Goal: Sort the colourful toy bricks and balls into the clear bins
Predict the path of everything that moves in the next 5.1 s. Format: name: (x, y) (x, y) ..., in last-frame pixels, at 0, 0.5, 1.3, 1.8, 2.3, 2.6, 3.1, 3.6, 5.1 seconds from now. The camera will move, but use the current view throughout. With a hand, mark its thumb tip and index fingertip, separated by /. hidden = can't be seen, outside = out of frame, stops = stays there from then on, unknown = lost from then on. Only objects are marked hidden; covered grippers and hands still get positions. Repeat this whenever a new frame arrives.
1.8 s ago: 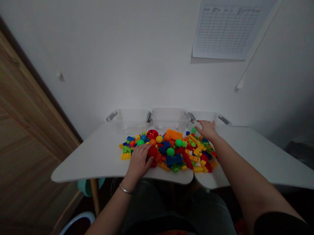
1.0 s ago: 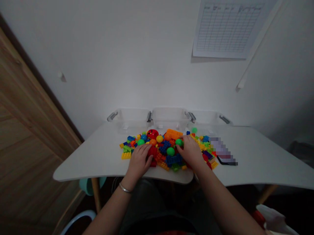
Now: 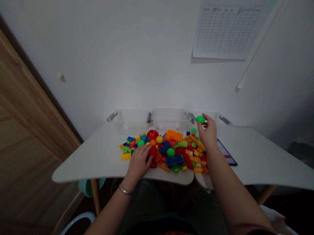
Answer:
green ball: (200, 119) (199, 121) (206, 125) (218, 133) stops
green ball: (171, 152) (171, 152) (171, 152) (171, 152) (171, 151) (171, 152) (171, 152) (171, 152) (207, 127)
left hand: (151, 155)/(152, 146) (150, 155)/(150, 145) (151, 155)/(151, 146) (151, 155)/(151, 146) (151, 155)/(150, 146) (151, 155)/(150, 146) (151, 155)/(150, 146) (163, 166)/(168, 158) (149, 153)/(146, 142)
right hand: (198, 123)/(201, 115) (200, 121)/(200, 118) (204, 122)/(206, 114) (170, 153)/(173, 142) (171, 150)/(173, 141) (170, 151)/(171, 142) (169, 152)/(170, 143) (169, 150)/(170, 143) (204, 127)/(207, 123)

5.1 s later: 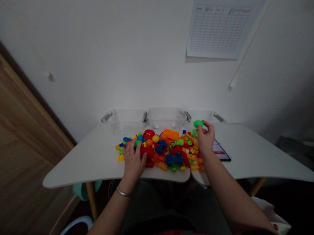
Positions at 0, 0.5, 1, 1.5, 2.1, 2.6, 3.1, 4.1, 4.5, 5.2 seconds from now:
green ball: (198, 124) (194, 120) (196, 131) stops
orange ball: (164, 136) (164, 136) (164, 136) (164, 136) (164, 135) (174, 132) (203, 119) (187, 131) stops
right hand: (198, 125)/(201, 121) (195, 122)/(194, 119) (192, 129)/(193, 121) (170, 140)/(164, 134) (167, 139)/(158, 135) (174, 135)/(172, 127) (200, 120)/(203, 114) (195, 120)/(193, 119) (172, 125)/(170, 121) (154, 142)/(153, 135)

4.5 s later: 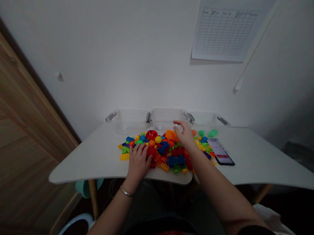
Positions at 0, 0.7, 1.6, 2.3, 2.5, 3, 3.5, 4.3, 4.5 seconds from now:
yellow ball: (158, 140) (158, 139) (208, 116) (200, 133) stops
right hand: (176, 127)/(174, 123) (157, 143)/(156, 135) (205, 116)/(211, 113) (203, 124)/(201, 121) (202, 124)/(199, 123) (193, 120)/(192, 115) (155, 144)/(152, 139) (152, 144)/(148, 141) (153, 144)/(150, 143)

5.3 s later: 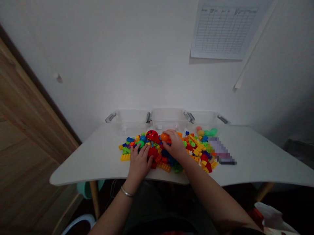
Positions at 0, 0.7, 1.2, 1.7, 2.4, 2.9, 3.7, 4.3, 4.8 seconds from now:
orange ball: (165, 137) (202, 120) (196, 132) stops
green ball: (141, 144) (141, 144) (141, 144) (141, 144) (141, 144) (143, 143) (172, 153) (183, 156) (212, 123)
left hand: (152, 156)/(151, 146) (151, 155)/(149, 146) (151, 155)/(150, 146) (151, 155)/(150, 146) (142, 146)/(143, 140) (141, 146)/(144, 138) (172, 157)/(170, 149) (181, 162)/(181, 151) (146, 150)/(143, 140)
right hand: (165, 141)/(163, 134) (201, 123)/(200, 117) (196, 128)/(197, 123) (195, 145)/(197, 134) (190, 157)/(185, 152) (189, 157)/(185, 152) (189, 157)/(186, 151) (182, 160)/(182, 154) (208, 128)/(214, 121)

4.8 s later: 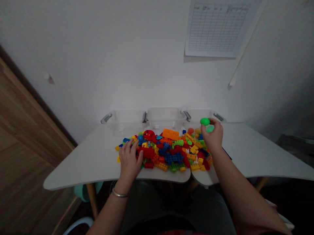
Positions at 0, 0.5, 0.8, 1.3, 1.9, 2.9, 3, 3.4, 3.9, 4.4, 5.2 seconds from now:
green ball: (205, 121) (197, 125) (197, 125) hidden hidden hidden hidden hidden hidden hidden hidden
blue ball: (140, 138) (140, 138) (140, 138) (140, 138) (140, 138) (141, 138) (141, 138) (139, 135) (154, 146) (168, 153) (202, 118)
left hand: (141, 150)/(139, 141) (143, 152)/(143, 145) (143, 152)/(143, 145) (144, 152)/(143, 145) (144, 152)/(143, 146) (141, 140)/(141, 134) (142, 141)/(142, 135) (142, 137)/(138, 132) (155, 148)/(149, 138) (164, 157)/(161, 146) (150, 155)/(146, 142)
right hand: (203, 126)/(209, 119) (199, 121)/(200, 118) (201, 122)/(201, 120) (189, 152)/(186, 145) (190, 158)/(186, 153) (190, 156)/(186, 153) (190, 156)/(187, 153) (192, 156)/(188, 152) (191, 153)/(186, 148) (170, 158)/(166, 148) (201, 119)/(202, 113)

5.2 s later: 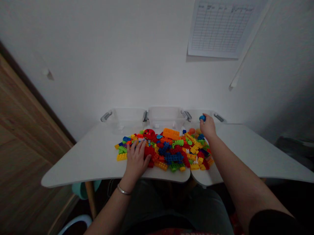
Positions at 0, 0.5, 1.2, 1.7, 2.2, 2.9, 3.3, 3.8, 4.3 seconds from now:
blue ball: (203, 118) (198, 127) stops
blue wheeled brick: (174, 158) (174, 158) (174, 158) (174, 157) (180, 149) (170, 157) (152, 138) (127, 115) (134, 120)
left hand: (149, 154)/(145, 141) (149, 154)/(147, 144) (151, 155)/(147, 144) (151, 155)/(147, 145) (158, 157)/(157, 143) (167, 161)/(170, 153) (150, 144)/(148, 142) (128, 119)/(125, 115) (133, 118)/(135, 117)
right hand: (201, 119)/(202, 113) (195, 122)/(194, 123) (174, 161)/(173, 152) (177, 159)/(174, 153) (182, 149)/(175, 150) (173, 160)/(171, 150) (173, 165)/(171, 154) stops

